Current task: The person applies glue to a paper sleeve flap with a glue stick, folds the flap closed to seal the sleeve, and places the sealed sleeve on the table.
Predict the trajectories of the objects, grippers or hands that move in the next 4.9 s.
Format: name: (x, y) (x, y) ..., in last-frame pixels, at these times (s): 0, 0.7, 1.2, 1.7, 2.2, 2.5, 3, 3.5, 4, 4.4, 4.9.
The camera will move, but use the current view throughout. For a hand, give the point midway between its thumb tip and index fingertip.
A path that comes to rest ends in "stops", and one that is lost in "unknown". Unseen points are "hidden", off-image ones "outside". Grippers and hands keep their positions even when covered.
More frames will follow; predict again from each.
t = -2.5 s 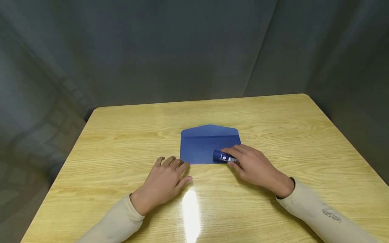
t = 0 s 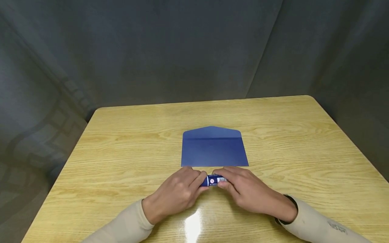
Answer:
blue and white glue stick: (218, 180) (217, 176) (219, 177) (219, 172) (220, 173) (220, 174) (226, 168) (228, 167) (228, 165) (224, 168) (220, 172)
dark blue glue stick cap: (204, 182) (201, 179) (200, 177) (196, 171) (197, 169) (195, 165) (167, 149) (156, 153) stops
left hand: (209, 184) (207, 182) (207, 180) (203, 175) (205, 173) (202, 168) (171, 153) (158, 157) (178, 157) (209, 171) (216, 174)
right hand: (216, 183) (216, 177) (217, 178) (219, 175) (219, 175) (219, 175) (225, 170) (227, 169) (228, 167) (223, 170) (222, 176)

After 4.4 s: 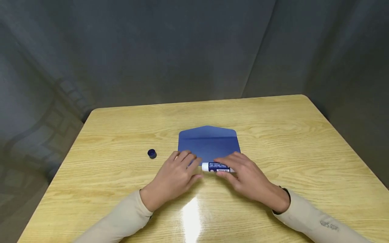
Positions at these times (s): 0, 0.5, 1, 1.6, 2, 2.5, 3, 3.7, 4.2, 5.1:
blue and white glue stick: (219, 167) (215, 171) (211, 168) (210, 165) (211, 166) (213, 170) (211, 166) (211, 167) (214, 171) (210, 165)
left hand: (204, 170) (211, 173) (207, 171) (206, 170) (207, 171) (210, 174) (208, 171) (207, 171) (210, 176) (208, 170)
right hand: (218, 169) (217, 175) (223, 172) (225, 168) (224, 167) (233, 173) (225, 169) (225, 169) (233, 173) (225, 166)

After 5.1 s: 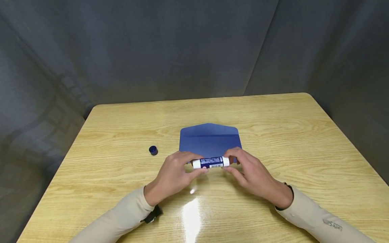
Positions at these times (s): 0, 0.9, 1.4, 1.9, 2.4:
blue and white glue stick: (211, 163) (213, 166) (211, 168) (207, 151) (204, 125)
left hand: (208, 168) (209, 171) (210, 174) (202, 165) (194, 166)
right hand: (226, 164) (228, 169) (217, 172) (205, 155) (203, 127)

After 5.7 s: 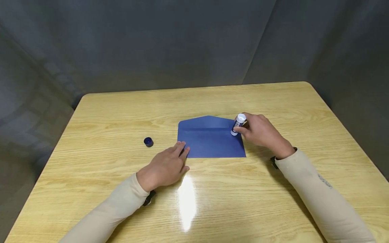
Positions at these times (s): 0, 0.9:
blue and white glue stick: (238, 125) (247, 121)
right hand: (240, 129) (249, 124)

